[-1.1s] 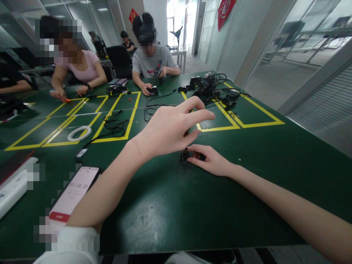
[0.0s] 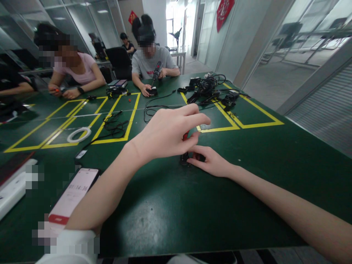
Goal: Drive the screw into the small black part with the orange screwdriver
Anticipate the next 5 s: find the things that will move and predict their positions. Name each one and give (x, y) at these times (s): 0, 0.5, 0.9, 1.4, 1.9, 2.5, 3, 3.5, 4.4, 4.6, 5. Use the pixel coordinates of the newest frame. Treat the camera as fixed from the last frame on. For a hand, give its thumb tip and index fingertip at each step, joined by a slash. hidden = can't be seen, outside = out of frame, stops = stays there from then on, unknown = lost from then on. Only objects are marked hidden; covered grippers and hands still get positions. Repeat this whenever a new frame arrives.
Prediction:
left hand: (194, 131)/(204, 127) (191, 131)/(204, 130) (190, 129)/(203, 129) (194, 128)/(204, 127) (191, 132)/(204, 128) (194, 130)/(211, 120) (191, 130)/(213, 121) (193, 131)/(210, 121) (192, 132)/(214, 122) (190, 127)/(219, 117) (193, 135)/(222, 127)

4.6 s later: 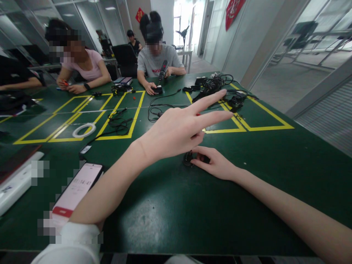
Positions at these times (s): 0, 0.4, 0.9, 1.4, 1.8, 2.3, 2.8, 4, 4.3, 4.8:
left hand: (195, 127)/(227, 118) (199, 135)/(230, 128) (207, 138)/(236, 119) (193, 135)/(228, 134) (208, 139)/(216, 125) (197, 131)/(218, 128) (194, 134)/(212, 130) (201, 133)/(204, 136) (195, 136)/(210, 133) (192, 131)/(207, 128)

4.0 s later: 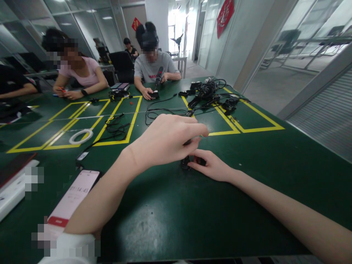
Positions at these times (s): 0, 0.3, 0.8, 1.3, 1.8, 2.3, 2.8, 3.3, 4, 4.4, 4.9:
orange-handled screwdriver: (187, 143) (186, 145) (183, 142) (187, 142) (186, 142) (188, 141) (185, 140) (184, 133) (184, 138) (181, 138) (181, 138)
left hand: (196, 137)/(199, 140) (190, 140)/(204, 136) (187, 135)/(202, 131) (194, 136)/(205, 135) (190, 135)/(203, 133) (193, 140)/(211, 134) (195, 127)/(207, 140) (193, 111)/(193, 131) (194, 130)/(188, 130) (198, 127)/(190, 132) (198, 133)/(201, 143)

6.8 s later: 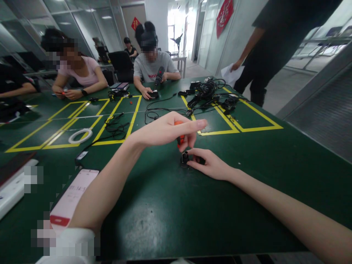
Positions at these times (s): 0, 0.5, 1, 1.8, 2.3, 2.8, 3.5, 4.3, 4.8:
orange-handled screwdriver: (180, 136) (186, 141) (194, 135) (190, 137) hidden hidden hidden hidden (189, 137)
black part with ring and stem: (190, 158) (190, 158) (192, 161) (191, 159) (192, 160) (194, 161) (197, 162) (193, 162) (191, 160)
left hand: (215, 127)/(191, 150) (201, 134)/(194, 140) (202, 131)/(196, 136) (193, 131)/(203, 129) (190, 131)/(203, 127) (193, 134)/(201, 127) (194, 137)/(204, 134) (198, 133)/(206, 129) (191, 132)/(210, 127)

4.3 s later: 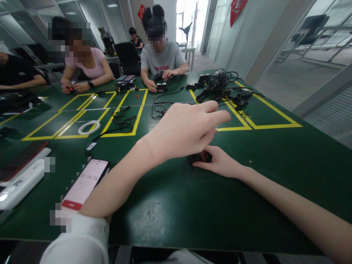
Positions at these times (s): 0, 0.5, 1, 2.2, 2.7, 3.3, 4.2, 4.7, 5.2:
orange-handled screwdriver: hidden (199, 131) (171, 113) (175, 139) stops
black part with ring and stem: (200, 157) (199, 155) (212, 146) (206, 146) (206, 148) (322, 147) stops
small flat black cover: hidden hidden (201, 144) (184, 145) (184, 145) (184, 145) (207, 138) outside hidden
left hand: (211, 127)/(219, 124) (203, 126)/(223, 121) (169, 98)/(184, 86) (183, 129)/(181, 127) (181, 129)/(181, 128) (180, 129)/(180, 130) (183, 130)/(181, 126) stops
right hand: (192, 163)/(192, 156) (193, 161)/(190, 154) (205, 151)/(206, 141) (203, 153)/(206, 139) (202, 157)/(199, 143) (307, 146)/(327, 138) (206, 140)/(203, 140) outside (308, 142)/(333, 141)

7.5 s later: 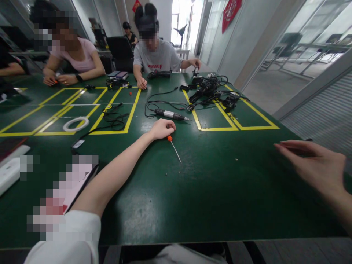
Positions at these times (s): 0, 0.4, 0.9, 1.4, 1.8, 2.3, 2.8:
orange-handled screwdriver: (171, 139) (174, 143) (179, 149) stops
black part with ring and stem: (300, 150) (300, 150) (288, 149) stops
left hand: (176, 131)/(175, 126) (173, 134)/(175, 134) (179, 141)/(179, 141) stops
right hand: (276, 147)/(277, 146) (294, 142)/(297, 147) (289, 145)/(293, 150) (291, 144)/(295, 149) stops

